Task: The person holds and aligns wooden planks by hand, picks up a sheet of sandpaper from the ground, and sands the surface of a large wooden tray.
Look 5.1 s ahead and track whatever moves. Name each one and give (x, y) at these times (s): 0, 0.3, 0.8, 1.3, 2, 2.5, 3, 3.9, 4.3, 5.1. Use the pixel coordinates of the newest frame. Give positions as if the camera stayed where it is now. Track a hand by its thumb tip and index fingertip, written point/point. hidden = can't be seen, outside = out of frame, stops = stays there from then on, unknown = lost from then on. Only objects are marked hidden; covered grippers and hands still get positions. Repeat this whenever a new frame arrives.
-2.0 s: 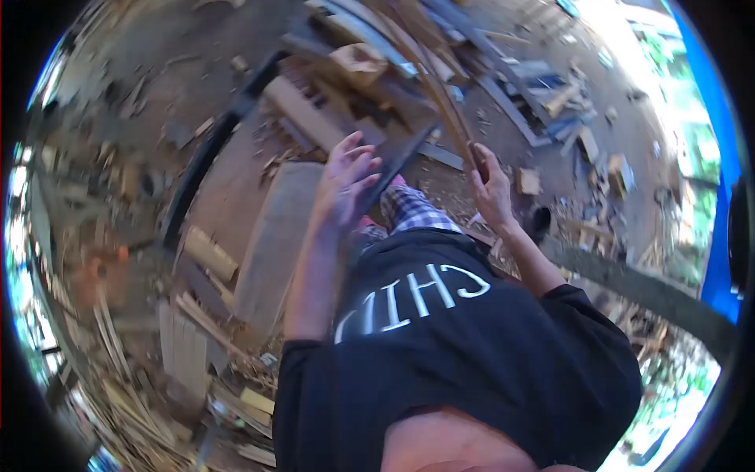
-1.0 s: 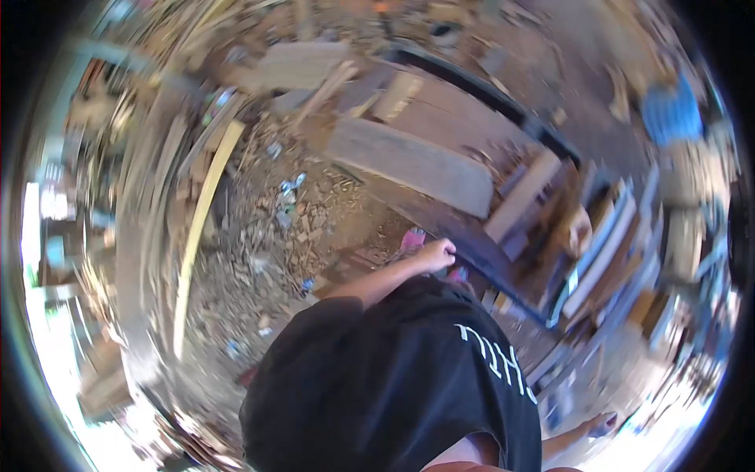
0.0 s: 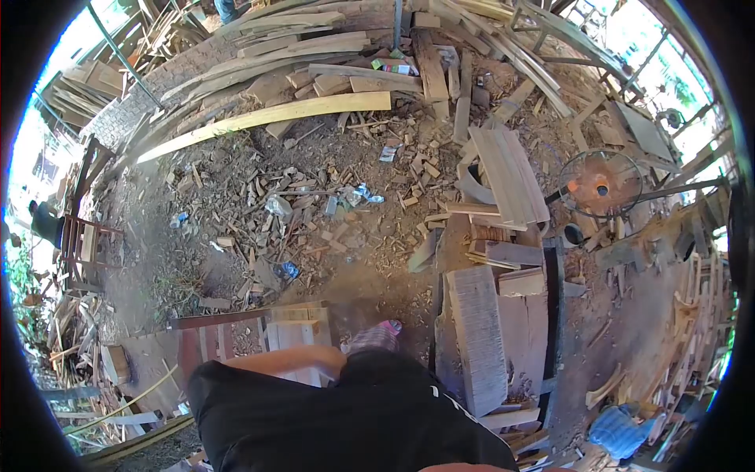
left hand: (335, 375)/(334, 369) (335, 403)/(339, 400) (334, 444)/(335, 436) (325, 454)/(321, 448) (364, 417)/(368, 404) unknown
right hand: (452, 401)/(449, 401) (452, 405)/(450, 405) (445, 419)/(443, 418) (435, 429)/(433, 428) outside unknown

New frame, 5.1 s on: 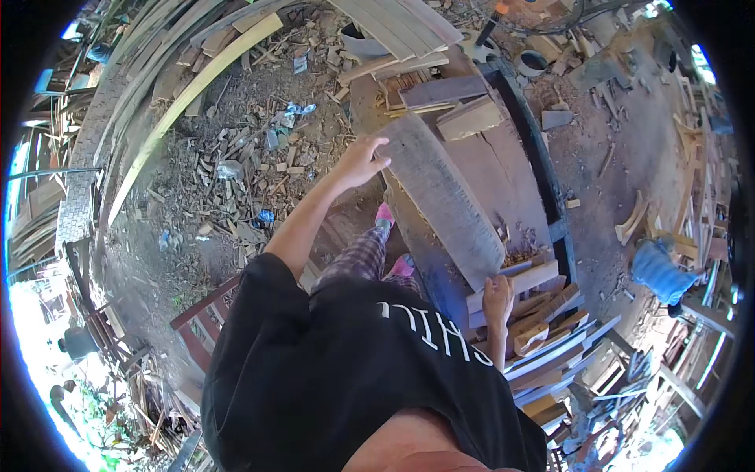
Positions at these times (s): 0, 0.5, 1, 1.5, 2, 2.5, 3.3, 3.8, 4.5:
narrower light-brown wooden plank: (385, 63) (385, 63) (391, 64) (395, 104) (414, 176) (399, 187) (424, 224) (436, 240) (430, 243)
left hand: (388, 161)/(384, 141) (369, 80)/(359, 64) (375, 81)/(366, 66) (356, 136)/(349, 113) (391, 197)/(391, 192) (409, 223)/(403, 217) (418, 241)/(426, 238) (426, 244)/(435, 241) (434, 258)/(420, 233)
right hand: (487, 281)/(495, 279) (484, 243)/(505, 239) (484, 237)/(502, 233) (485, 236)/(502, 234) (483, 239)/(503, 236) (485, 244)/(504, 238) (420, 282)/(409, 273) (414, 295)/(404, 287) (415, 295)/(405, 286)

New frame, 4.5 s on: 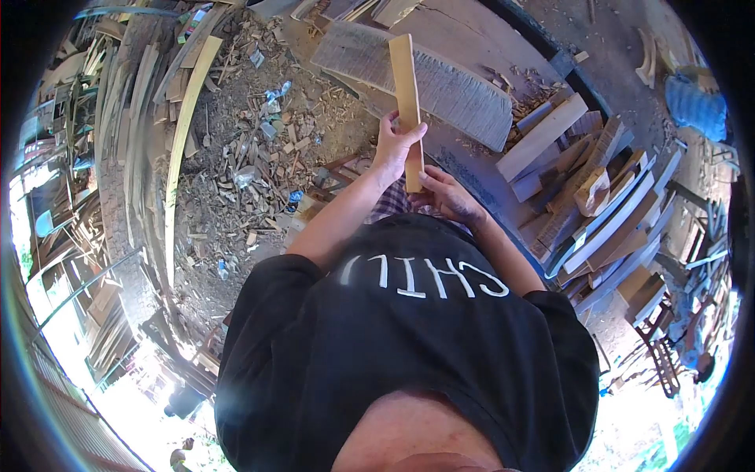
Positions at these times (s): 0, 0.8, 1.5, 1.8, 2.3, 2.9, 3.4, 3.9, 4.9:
wider light-brown wooden plank: (541, 137) (541, 137) (541, 137) (541, 137) (544, 136) (526, 134) (451, 119) stops
narrower light-brown wooden plank: (409, 112) (422, 114) (433, 110) (434, 112) (426, 109) (427, 109) (426, 118) stops
left hand: (423, 125)/(401, 112) (434, 155)/(433, 146) (435, 127)/(436, 123) (442, 130)/(444, 130) (434, 127)/(438, 123) (439, 132)/(438, 124) (440, 140)/(439, 128) stops
right hand: (423, 174)/(411, 172) (448, 188)/(438, 179) (461, 183)/(448, 186) (470, 179)/(463, 184) (528, 135)/(557, 137) (542, 152)/(530, 130) (467, 133)/(455, 119) (466, 135)/(455, 128) (464, 153)/(453, 140)

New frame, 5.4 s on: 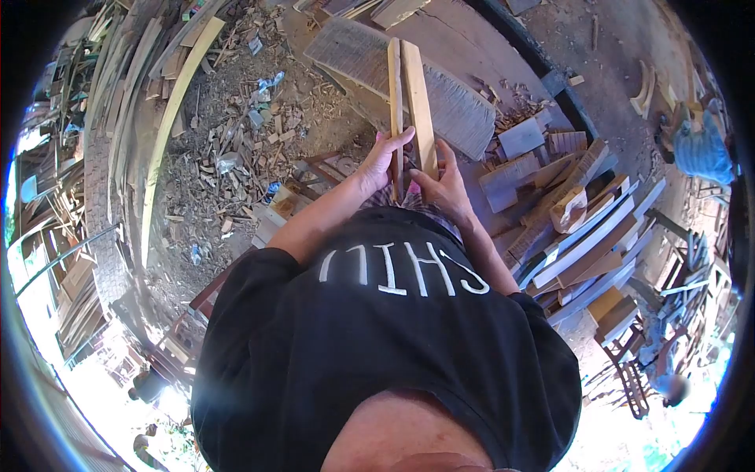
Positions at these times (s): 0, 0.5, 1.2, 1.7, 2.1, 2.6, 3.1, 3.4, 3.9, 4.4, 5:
wider light-brown wooden plank: (420, 112) (415, 122) (427, 126) (427, 128) (430, 113) (456, 111) (454, 112) (453, 115) (444, 120) (437, 123) (436, 121)
narrower light-brown wooden plank: (396, 116) (387, 120) (375, 114) (383, 99) (411, 126) (386, 94) (404, 96) (409, 86) (407, 110) (412, 115) (411, 117)
left hand: (410, 128)/(413, 136) (384, 122)/(407, 128) (385, 124)/(381, 125) (382, 107)/(372, 83) (384, 107)/(386, 96) (368, 86)/(383, 81) (403, 89)/(390, 66) (411, 108)/(393, 87) (412, 118)/(412, 111) (424, 130)/(417, 116) (426, 134)/(426, 127)
right hand: (417, 170)/(439, 141) (426, 161)/(417, 158) (442, 163)/(432, 157) (443, 162)/(432, 153) (447, 148)/(434, 138) (468, 154)/(462, 145) (461, 155)/(452, 146) (457, 156)/(450, 145) (446, 159)/(439, 148) (439, 159)/(433, 147) (438, 159)/(432, 147)

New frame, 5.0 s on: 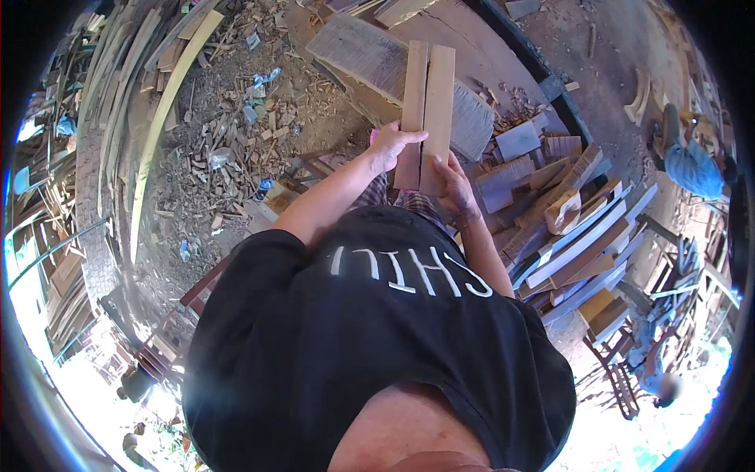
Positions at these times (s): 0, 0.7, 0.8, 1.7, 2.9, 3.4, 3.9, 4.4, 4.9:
wider light-brown wooden plank: (438, 120) (450, 110) (454, 108) (428, 115) (426, 121) (426, 122) (416, 129) (420, 126) (426, 123)
narrower light-brown wooden plank: (412, 116) (424, 108) (430, 105) (453, 114) (449, 122) (450, 124) (440, 134) (444, 140) (450, 141)
left hand: (427, 133)/(426, 126) (438, 123)/(448, 122) (439, 122)/(453, 122) (429, 134)/(436, 132) (440, 149)/(440, 137) (444, 150)/(445, 140) (430, 163)/(433, 148) (418, 174)/(423, 154) (425, 172)/(430, 151)
right hand: (437, 158)/(432, 146) (452, 154)/(414, 159) (450, 157)/(414, 168) (439, 165)/(430, 162) (452, 161)/(442, 158) (454, 161)/(443, 158) (471, 182)/(454, 183) (498, 87)/(496, 76) (493, 72)/(484, 63)

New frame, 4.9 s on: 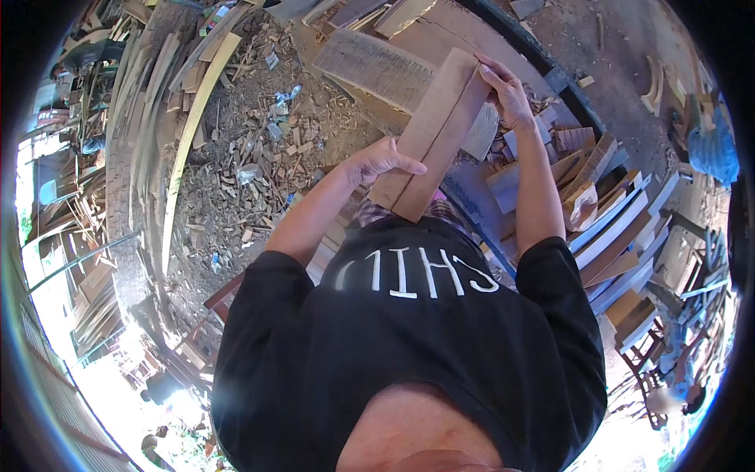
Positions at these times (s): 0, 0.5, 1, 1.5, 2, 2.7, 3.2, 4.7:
wider light-brown wooden plank: (423, 124) (416, 110) (412, 109) (410, 109) (408, 108) (402, 109) (350, 57) (330, 6)
narrower light-brown wooden plank: (448, 139) (438, 125) (433, 122) (431, 124) (429, 125) (423, 124) (368, 70) (340, 10)
left hand: (423, 171)/(430, 152) (415, 151)/(421, 134) (406, 146)/(416, 131) (404, 143)/(414, 131) (384, 161)/(393, 154) (371, 163)/(375, 159) (305, 97)/(313, 96) (306, 73)/(314, 73)
right hand: (484, 66)/(476, 59) (471, 58)/(466, 53) (466, 60)/(459, 57) (458, 56)/(455, 56) (458, 53)/(457, 58) (456, 53)/(456, 57) (409, 10)/(410, 16) (480, 144)/(481, 142)

